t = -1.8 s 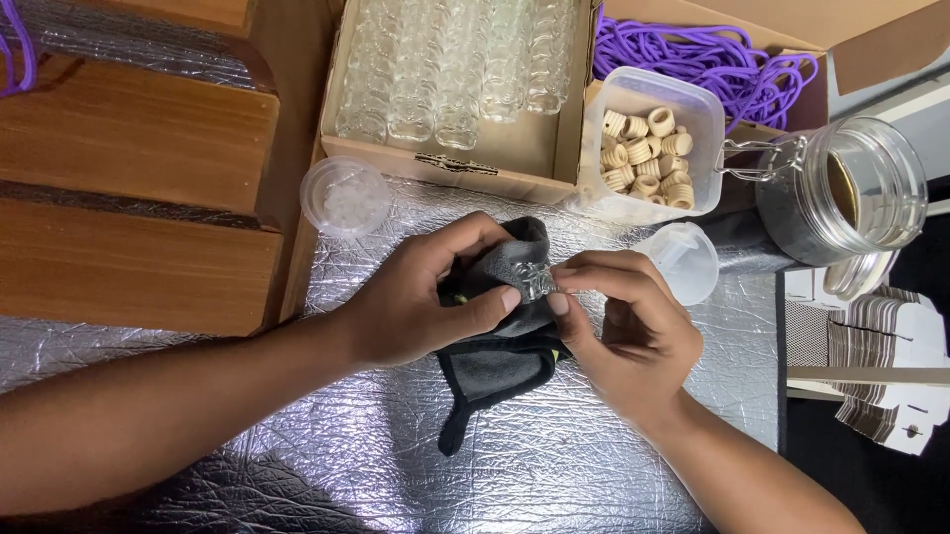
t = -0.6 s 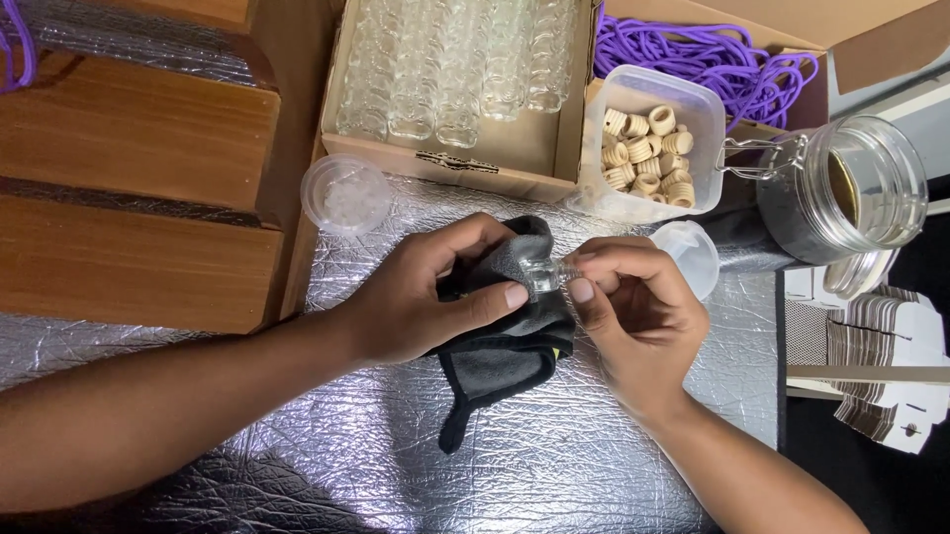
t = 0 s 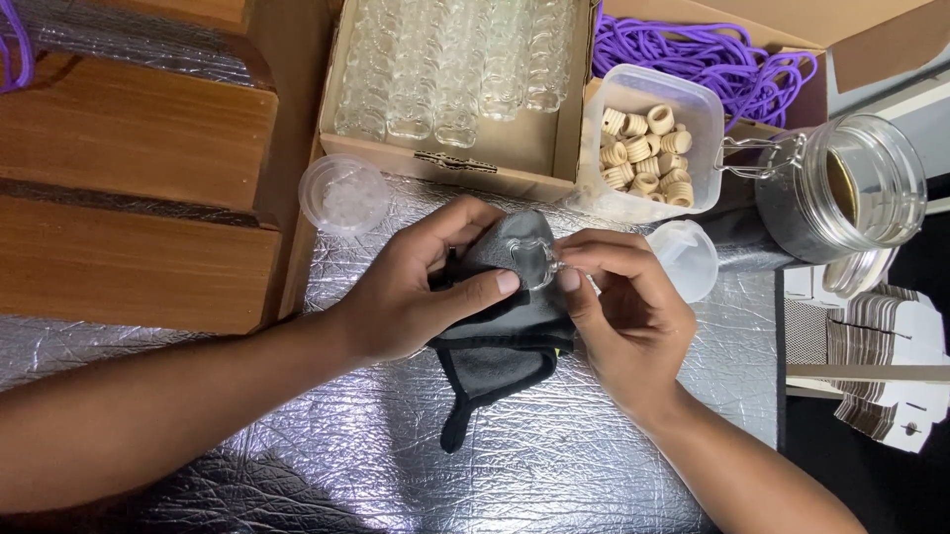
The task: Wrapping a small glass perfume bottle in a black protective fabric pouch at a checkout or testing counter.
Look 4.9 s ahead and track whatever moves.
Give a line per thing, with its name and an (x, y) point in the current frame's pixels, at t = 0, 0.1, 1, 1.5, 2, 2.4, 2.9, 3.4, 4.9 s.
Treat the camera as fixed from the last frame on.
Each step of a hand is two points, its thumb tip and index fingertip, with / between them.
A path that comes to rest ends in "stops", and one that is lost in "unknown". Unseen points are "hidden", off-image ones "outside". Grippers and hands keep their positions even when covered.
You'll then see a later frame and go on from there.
small clear glass bottle: (531, 264) (533, 262) (532, 259) (528, 277) (525, 282) (528, 279) (521, 289) (530, 270) (536, 259)
left hand: (515, 276)/(527, 231) (514, 270)/(525, 230) (510, 251)/(517, 260) (516, 281)/(513, 281) (516, 301)/(513, 281) (515, 296)/(520, 277) (511, 285)/(518, 285) (497, 261)/(511, 259) (507, 254)/(521, 252)
right hand: (567, 267)/(570, 252) (572, 265)/(571, 247) (562, 270)/(561, 237) (551, 286)/(547, 261) (548, 294)/(543, 269) (556, 290)/(549, 268) (544, 297)/(540, 272) (570, 284)/(569, 266) (577, 274)/(578, 258)

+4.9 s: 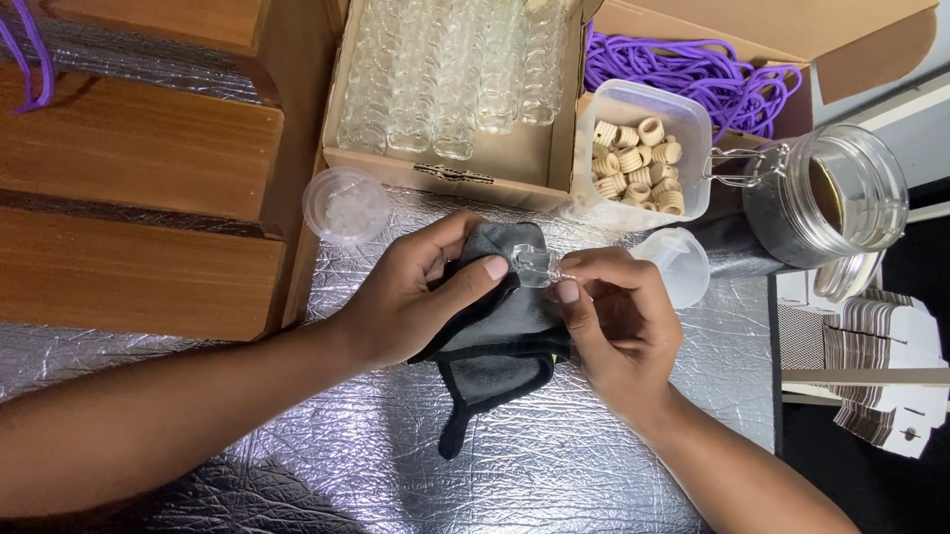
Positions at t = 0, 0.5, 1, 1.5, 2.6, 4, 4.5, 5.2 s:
small clear glass bottle: (531, 266) (533, 282) (529, 283) (523, 291) (528, 297) (529, 305) (532, 301) (535, 311)
left hand: (503, 260)/(517, 259) (509, 286)/(520, 266) (508, 290)/(518, 267) (511, 297)/(516, 275) (506, 314)/(516, 284) (516, 307)/(520, 277) (500, 310)/(519, 277) (505, 313)/(517, 285)
right hand: (571, 280)/(572, 264) (567, 283)/(563, 275) (562, 288)/(561, 275) (545, 300)/(545, 290) (549, 303)/(549, 273) (534, 313)/(531, 303) (545, 305)/(542, 293) (534, 312)/(529, 305)

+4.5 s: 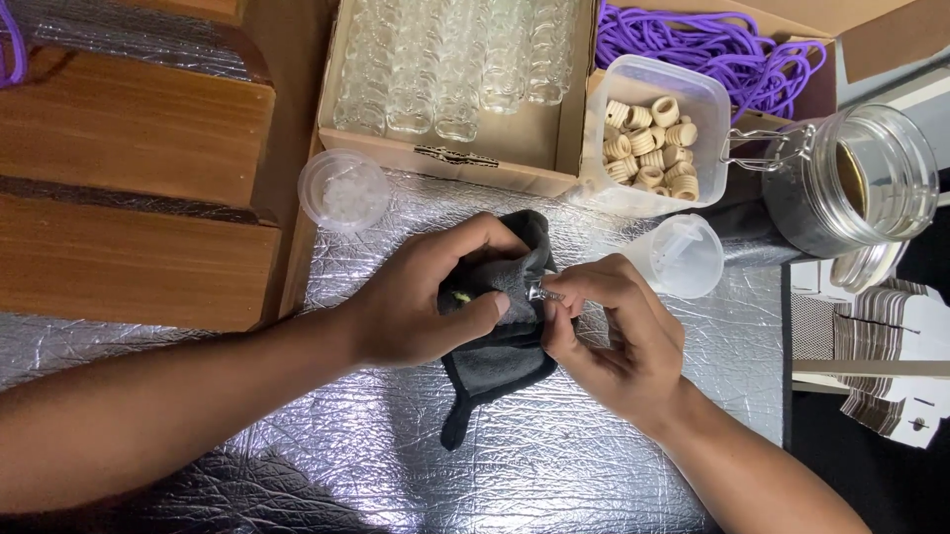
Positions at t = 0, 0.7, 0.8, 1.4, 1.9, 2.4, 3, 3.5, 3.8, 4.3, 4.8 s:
left hand: (504, 302)/(524, 267) (509, 305)/(522, 275) (511, 305)/(519, 269) (511, 310)/(513, 279) (508, 313)/(516, 284) (512, 310)/(517, 284) (512, 320)/(523, 279) (508, 310)/(521, 279) (513, 315)/(522, 280) (511, 310)/(519, 276) (512, 304)/(520, 270)
right hand: (550, 297)/(548, 284) (539, 303)/(534, 296) (541, 297)/(544, 283) (535, 308)/(530, 304) (534, 310)/(526, 303) (536, 310)/(526, 303) (541, 306)/(536, 295) (547, 302)/(540, 285) (539, 303)/(535, 288) (539, 301)/(535, 287) (547, 296)/(545, 279)

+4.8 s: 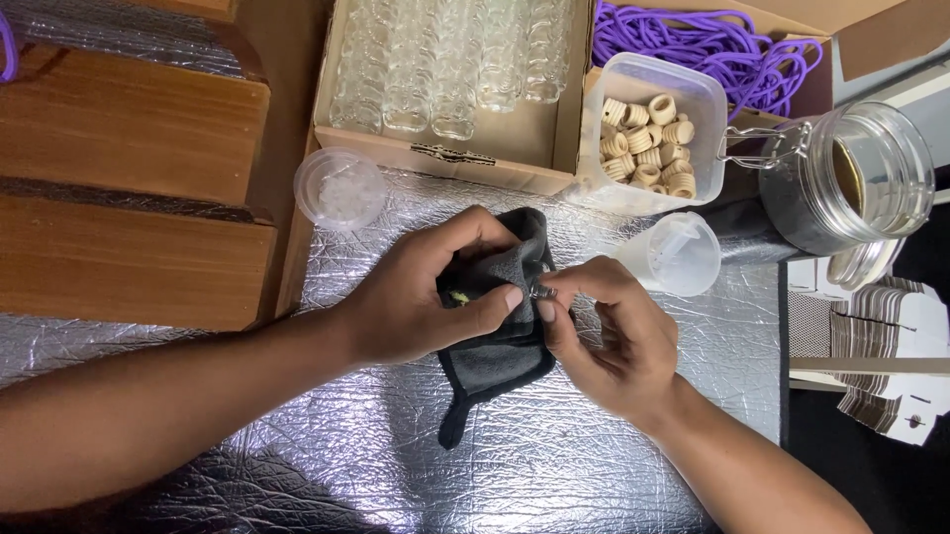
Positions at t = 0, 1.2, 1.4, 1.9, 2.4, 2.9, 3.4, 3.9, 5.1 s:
left hand: (510, 301)/(517, 268) (515, 301)/(519, 273) (511, 298)/(514, 277) (512, 300)/(515, 272) (511, 308)/(520, 274) (512, 310)/(520, 276) (512, 311)/(521, 274) (521, 284)/(533, 263) (511, 275)/(533, 251)
right hand: (544, 294)/(543, 277) (538, 309)/(540, 299) (543, 309)/(544, 293) (549, 309)/(550, 290) (555, 301)/(556, 284) (552, 302)/(554, 279) (548, 303)/(549, 281) (585, 290)/(582, 266) (563, 275)/(564, 259)

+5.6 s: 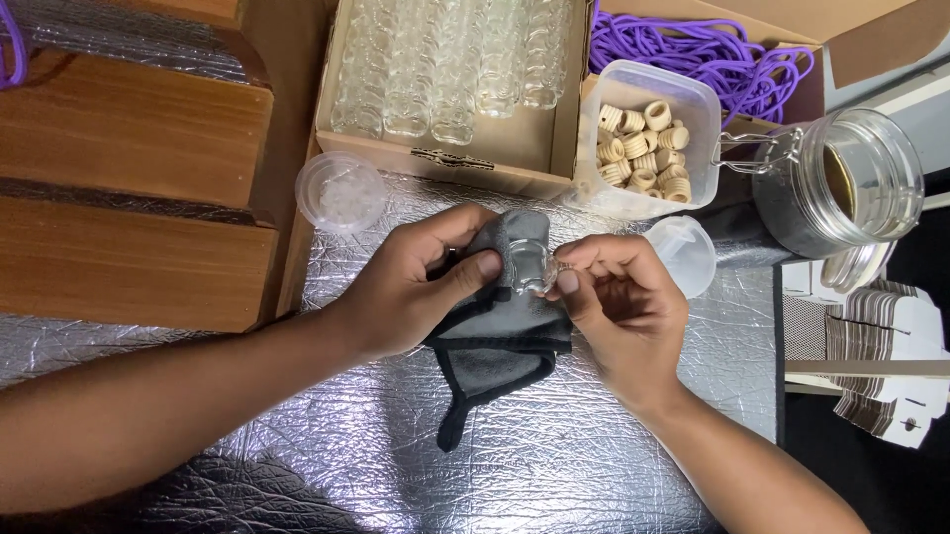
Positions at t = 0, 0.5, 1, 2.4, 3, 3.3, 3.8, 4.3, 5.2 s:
small clear glass bottle: (530, 266) (535, 258) (530, 268) (522, 284) (517, 285) (521, 287) (516, 284) (523, 289) (527, 284)
left hand: (503, 256)/(528, 247) (510, 259)/(527, 250) (508, 266)/(508, 268) (510, 284)/(512, 287) (496, 265)/(509, 275) (506, 289)/(513, 280) (497, 264)/(517, 275) (512, 302)/(516, 283) (510, 296)/(518, 278)
right hand: (564, 271)/(569, 253) (564, 270)/(570, 253) (545, 288)/(548, 274) (544, 295)/(537, 281) (539, 298)/(532, 284) (538, 292)/(532, 277) (546, 288)/(538, 268) (547, 296)/(541, 274) (550, 291)/(545, 265)

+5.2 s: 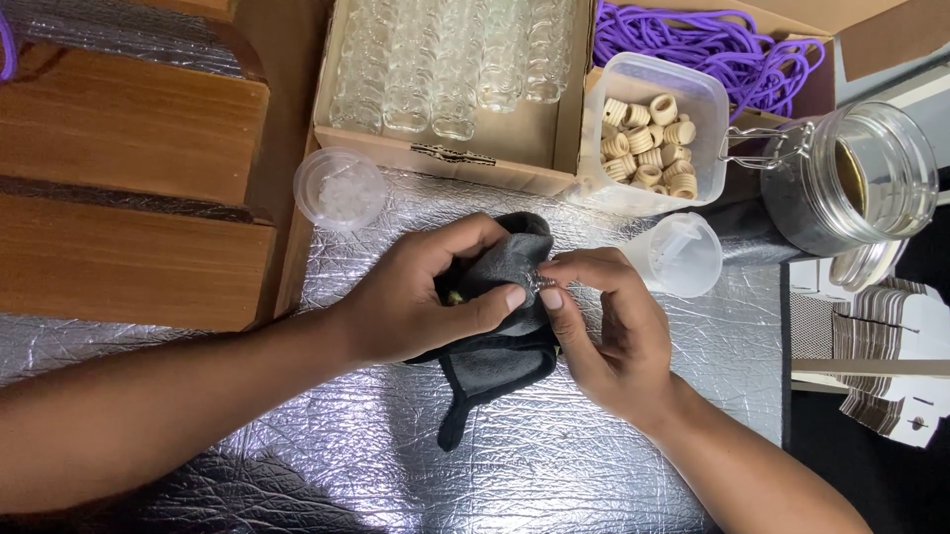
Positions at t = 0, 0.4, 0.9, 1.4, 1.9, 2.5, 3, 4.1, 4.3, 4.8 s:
left hand: (513, 295)/(521, 276) (498, 275)/(520, 272) (506, 301)/(523, 276) (499, 266)/(520, 276) (511, 308)/(524, 279) (507, 292)/(515, 279) (505, 285)/(519, 275) (504, 276)/(515, 270) stops
right hand: (553, 290)/(549, 264) (555, 291)/(550, 263) (556, 290)/(549, 264) (557, 290)/(551, 266) (551, 291)/(547, 271) (551, 291)/(547, 268) (555, 290)/(552, 267) (577, 279)/(574, 255) stops

